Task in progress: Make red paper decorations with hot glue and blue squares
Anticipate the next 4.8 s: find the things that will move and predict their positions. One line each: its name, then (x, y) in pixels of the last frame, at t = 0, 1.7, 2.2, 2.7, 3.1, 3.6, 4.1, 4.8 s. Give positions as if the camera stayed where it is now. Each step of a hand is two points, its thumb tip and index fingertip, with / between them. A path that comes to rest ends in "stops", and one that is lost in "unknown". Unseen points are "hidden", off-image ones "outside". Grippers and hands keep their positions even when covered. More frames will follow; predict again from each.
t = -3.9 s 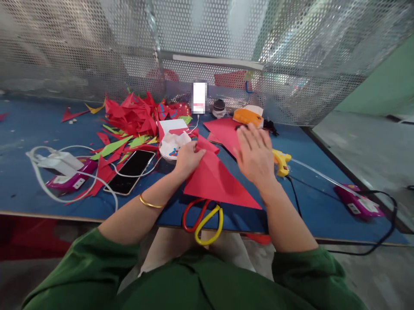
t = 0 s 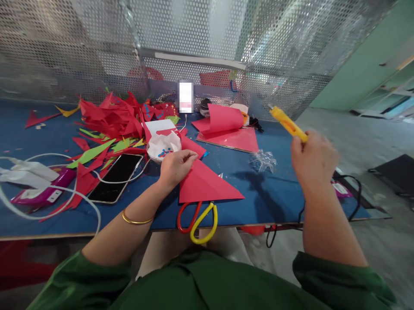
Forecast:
red paper triangle: (204, 183) (193, 152) (203, 177) (205, 179) (207, 177) (201, 183) (200, 187) (198, 187)
yellow hot glue gun: (289, 125) (272, 157) stops
scissors with red and yellow handles: (201, 215) (201, 215) (200, 209) (233, 219) (264, 243) (253, 192) (238, 184) (220, 181)
left hand: (194, 156)/(197, 156) (190, 161)/(193, 164) (194, 162)/(189, 159) (191, 166)/(181, 162) (196, 166)/(184, 152) (198, 165)/(198, 164) stops
right hand: (297, 139)/(304, 135) (263, 173)/(271, 170) (198, 216)/(207, 195) (250, 233)/(238, 207) (269, 258)/(255, 226) (247, 207)/(243, 186) (240, 192)/(229, 185) (225, 190)/(216, 189)

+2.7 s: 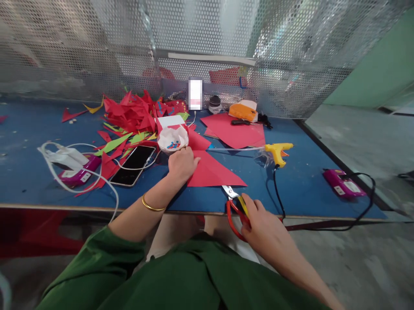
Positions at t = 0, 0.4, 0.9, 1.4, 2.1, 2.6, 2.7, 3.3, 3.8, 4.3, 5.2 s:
red paper triangle: (211, 171) (213, 169) (207, 173) (206, 176) (203, 175) (201, 176) (201, 176) (202, 178) (202, 178) (202, 178) (204, 182)
scissors with red and yellow handles: (235, 205) (263, 227) (254, 177) (239, 169) (220, 164) (217, 166) (216, 164) (215, 164) (218, 167) (220, 169) (217, 165)
left hand: (198, 158)/(189, 153) (202, 158)/(192, 145) (205, 156)/(205, 155) stops
right hand: (251, 220)/(241, 197) (267, 242)/(256, 214) (248, 193)/(246, 176) (243, 180)/(233, 175) (228, 177)/(220, 178) (224, 178)/(218, 179) (223, 176)/(218, 182) (222, 176)/(220, 184) (222, 180)/(217, 181) (222, 181)/(217, 176) (230, 180)/(219, 177)

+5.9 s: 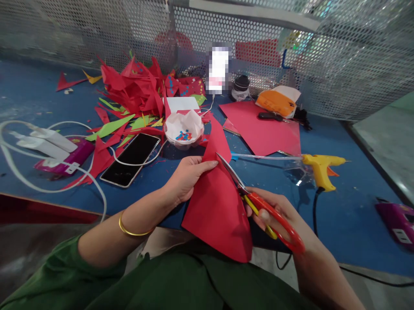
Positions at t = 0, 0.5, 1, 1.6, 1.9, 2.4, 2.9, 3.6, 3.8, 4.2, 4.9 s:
red paper triangle: (217, 205) (223, 214) (225, 221) (231, 219) (230, 219) (224, 203) (220, 206) (218, 209) (221, 208) (218, 194) (191, 179)
scissors with red and yellow handles: (254, 201) (251, 198) (254, 197) (253, 198) (253, 197) (252, 198) (250, 195) (247, 194) (251, 187) (264, 198) (251, 193)
left hand: (219, 164)/(223, 165) (219, 165)/(224, 165) (218, 158)/(218, 163) (220, 158)/(218, 163) (219, 159)/(218, 163) (218, 156)/(216, 164) (218, 160)/(216, 168) (218, 160)/(218, 167) (217, 158)/(215, 166) (212, 157)/(212, 154) (187, 143)/(186, 137)
right hand: (255, 211)/(236, 193) (246, 204)/(233, 192) (251, 207)/(238, 192) (250, 207)/(233, 190) (248, 207)/(233, 189) (248, 210)/(236, 189) (246, 203)/(232, 191) (237, 201)/(228, 186) (248, 197)/(237, 181) (261, 205)/(261, 186) (259, 200)/(259, 193)

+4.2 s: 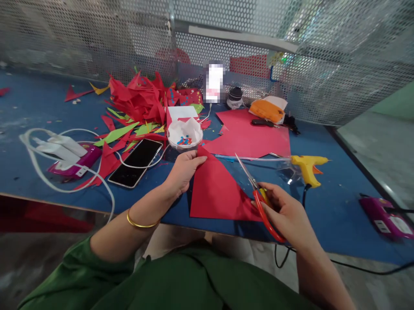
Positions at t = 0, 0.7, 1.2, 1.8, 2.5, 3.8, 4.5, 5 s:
red paper triangle: (217, 191) (192, 178) (196, 193) (196, 194) (197, 196) (195, 193) (195, 188) (197, 189)
scissors with red and yellow handles: (258, 195) (247, 191) (251, 192) stops
red paper offcut: (232, 143) (232, 143) (229, 143) (229, 137) (248, 130) stops
black key fob: (261, 123) (261, 123) hidden hidden hidden hidden (248, 123) (248, 123)
left hand: (211, 158)/(211, 156) (189, 146)/(188, 141) (200, 158)/(198, 155) (201, 157)/(200, 156) (200, 157)/(199, 154) (200, 156)/(198, 155) (198, 155)/(196, 150) (198, 155)/(196, 149)
right hand: (256, 201)/(256, 184) (254, 197)/(254, 191) (233, 144)/(228, 129) (234, 131)/(236, 129) (248, 157)/(256, 157) unknown

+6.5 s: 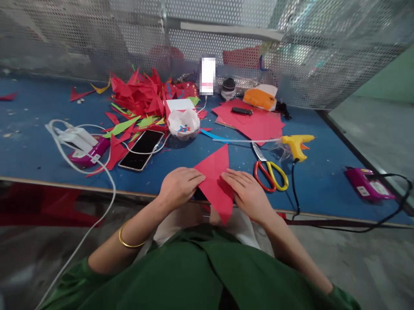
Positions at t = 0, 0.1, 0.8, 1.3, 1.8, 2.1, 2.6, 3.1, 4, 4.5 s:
red paper triangle: (217, 179) (218, 180) (220, 164) (219, 163) (220, 163) (220, 165) (218, 177) (220, 169) (219, 164) (219, 164)
left hand: (199, 182)/(208, 181) (199, 183)/(208, 182) (193, 173)/(192, 176) (191, 171)/(190, 177) (194, 171)/(192, 175) (191, 173)/(192, 177) (189, 175)/(192, 177) (189, 179)/(189, 178) (190, 177)/(189, 181) (189, 178)/(188, 182)
right hand: (235, 187)/(219, 177) (236, 188)/(218, 177) (232, 174)/(231, 172) (232, 173)/(237, 165) (232, 172)/(234, 165) (231, 173)/(232, 169) (229, 183)/(220, 179) (229, 179)/(227, 178) (229, 176)/(233, 169) (227, 175)/(234, 167)

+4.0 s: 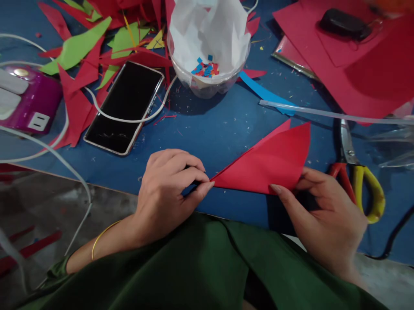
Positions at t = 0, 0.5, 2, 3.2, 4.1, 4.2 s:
red paper triangle: (268, 162) (267, 161) (279, 150) (268, 149) (265, 152) (266, 152)
left hand: (209, 178)/(206, 185) (208, 178)/(204, 186) (212, 149)/(207, 154) (205, 153)/(205, 160) (217, 191)/(230, 175) (216, 196)/(227, 178)
right hand: (276, 183)/(287, 171) (276, 182)/(292, 167) (278, 172)/(289, 160) (273, 174)/(298, 145) (271, 174)/(293, 149) (271, 174)/(293, 149)

